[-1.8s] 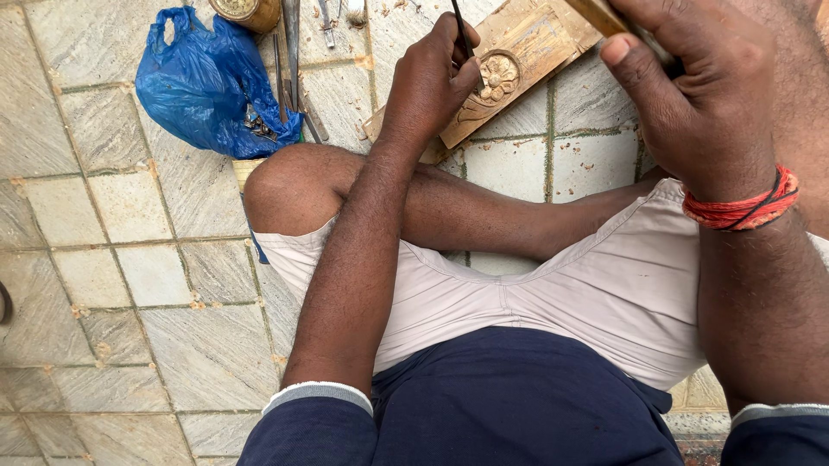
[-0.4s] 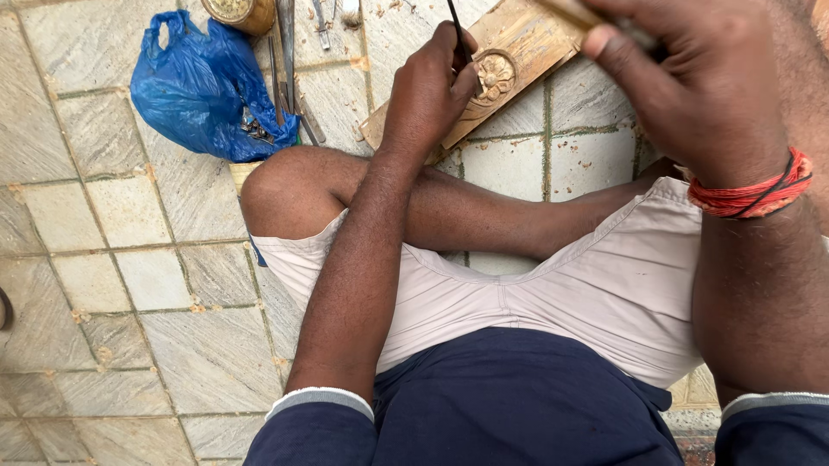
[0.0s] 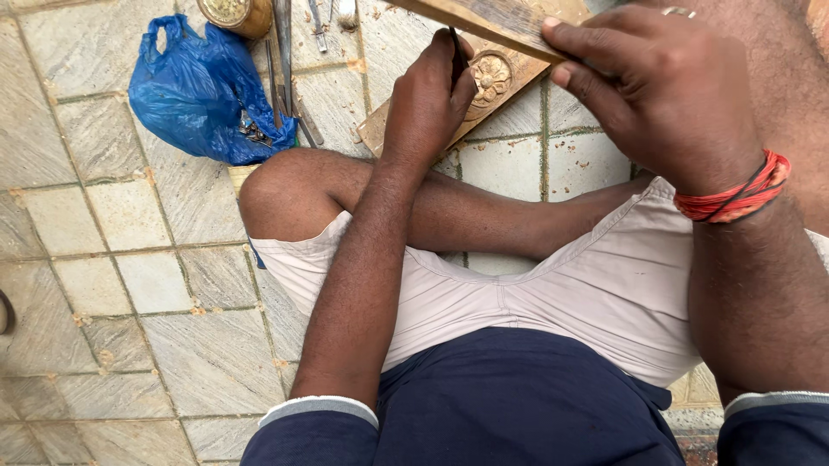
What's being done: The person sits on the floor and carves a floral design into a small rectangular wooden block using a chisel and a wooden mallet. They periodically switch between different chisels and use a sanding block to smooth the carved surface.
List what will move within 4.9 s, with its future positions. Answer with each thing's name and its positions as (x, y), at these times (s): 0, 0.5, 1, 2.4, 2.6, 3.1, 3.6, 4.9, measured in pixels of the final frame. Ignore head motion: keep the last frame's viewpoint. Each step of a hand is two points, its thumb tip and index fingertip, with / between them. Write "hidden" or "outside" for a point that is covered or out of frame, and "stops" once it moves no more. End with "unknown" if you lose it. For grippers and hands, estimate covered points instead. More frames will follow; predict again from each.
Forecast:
thin dark metal chisel: (460, 54) (455, 55) (445, 46) (526, 75) (521, 77) (515, 78) (517, 77) hidden
flat wooden mallet stick: (492, 19) (516, 16) (570, 17) (584, 16) (634, 4) outside (646, 9) (638, 8)
left hand: (470, 69)/(461, 54) (469, 72)/(457, 58) (451, 49)/(458, 46) (555, 49)/(561, 62) (561, 53)/(564, 78) (557, 53)/(557, 82) (550, 48)/(556, 75) (434, 33)/(462, 44)
right hand: (572, 67)/(581, 38) (557, 73)/(560, 37) (608, 59)/(615, 15) (594, 132)/(626, 78) (601, 140)/(639, 86) (611, 140)/(647, 88) (602, 145)/(645, 89) (594, 137)/(625, 91)

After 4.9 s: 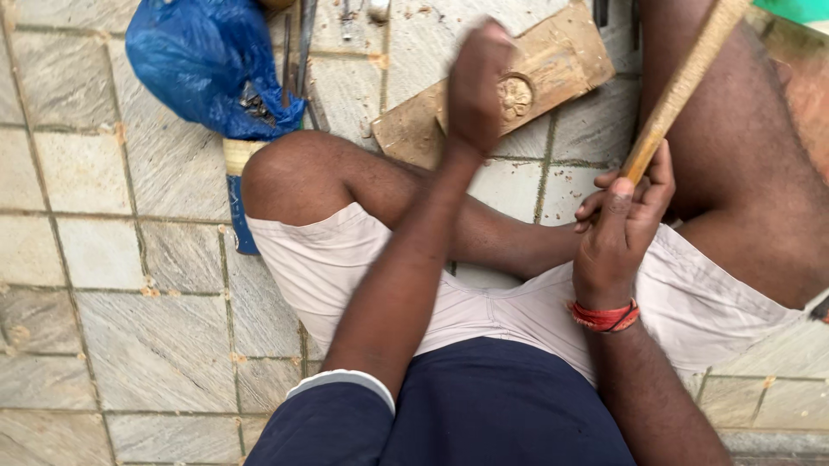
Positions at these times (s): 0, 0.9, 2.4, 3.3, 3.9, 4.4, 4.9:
thin dark metal chisel: hidden (474, 71) (501, 59) (507, 73) (499, 58) (493, 93) (452, 24)
flat wooden mallet stick: (686, 80) (664, 80) (654, 108) (645, 106) (698, 82) (689, 65) (673, 111)
wooden block with floral carving: (521, 93) (521, 93) (529, 94) (533, 98) (516, 85) (488, 87) (527, 111)
plain wooden support board: (411, 128) (411, 128) (411, 128) (411, 128) (410, 72) outside (551, 85)
plain wooden support board: (567, 43) (567, 43) (567, 43) (567, 43) (559, 73) (501, 144) (529, 166)
left hand: (497, 47)/(513, 66) (485, 79)/(481, 66) (520, 145)/(489, 84) (512, 151)/(497, 94) (457, 93)/(477, 80) (461, 59)/(483, 60) (456, 49)/(456, 65)
right hand: (622, 182)/(652, 148) (631, 178)/(649, 137) (647, 177)/(644, 140) (640, 178)/(637, 143) (670, 180)/(676, 133) (661, 170)/(664, 123) (658, 176)/(668, 135)

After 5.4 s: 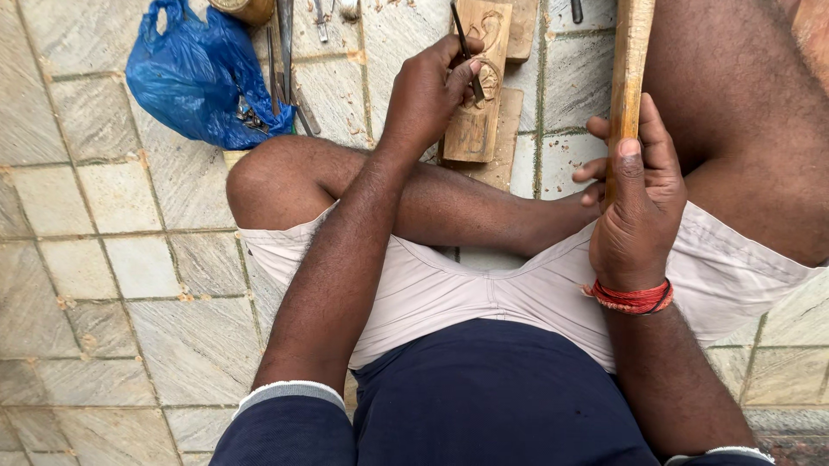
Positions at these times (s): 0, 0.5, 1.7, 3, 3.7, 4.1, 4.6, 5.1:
thin dark metal chisel: (466, 52) (478, 58) (478, 53) (481, 51) (448, 36) (469, 54) (469, 59) (474, 71)
flat wooden mallet stick: (630, 71) (594, 68) (543, 34) (559, 37) (654, 43) (620, 50) (585, 46) (522, 40)
left hand: (479, 65)/(478, 50) (486, 72)/(478, 64) (481, 71)/(476, 66) (483, 74)/(477, 69) (461, 56)/(459, 44) (475, 68)/(467, 49) (478, 71)/(468, 52) (481, 79)/(467, 57)
right hand: (628, 141)/(638, 94) (599, 118)/(608, 68) (588, 78)/(588, 49) (579, 88)/(585, 52) (642, 80)/(658, 37) (619, 88)/(636, 41) (585, 81)/(599, 39) (560, 94)/(572, 56)

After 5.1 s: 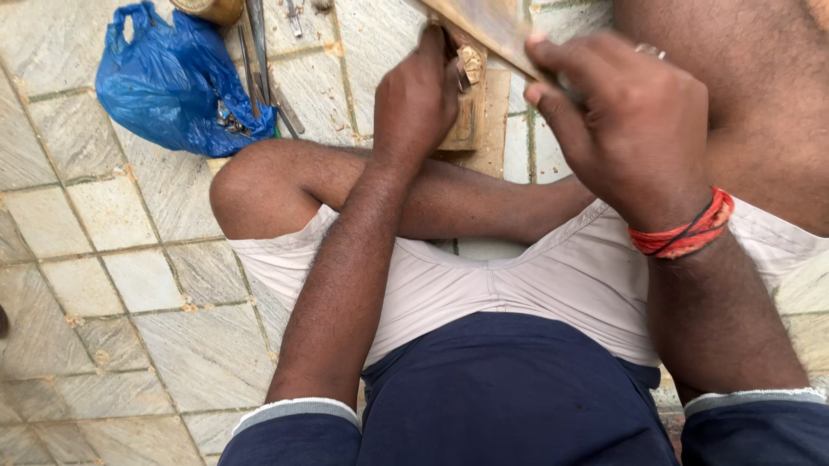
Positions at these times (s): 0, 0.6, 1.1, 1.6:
flat wooden mallet stick: (490, 28) (595, 30) (581, 33) (542, 27)
right hand: (539, 83)/(546, 41) (605, 69)/(610, 28) (583, 57)/(583, 24) (560, 68)/(560, 25)

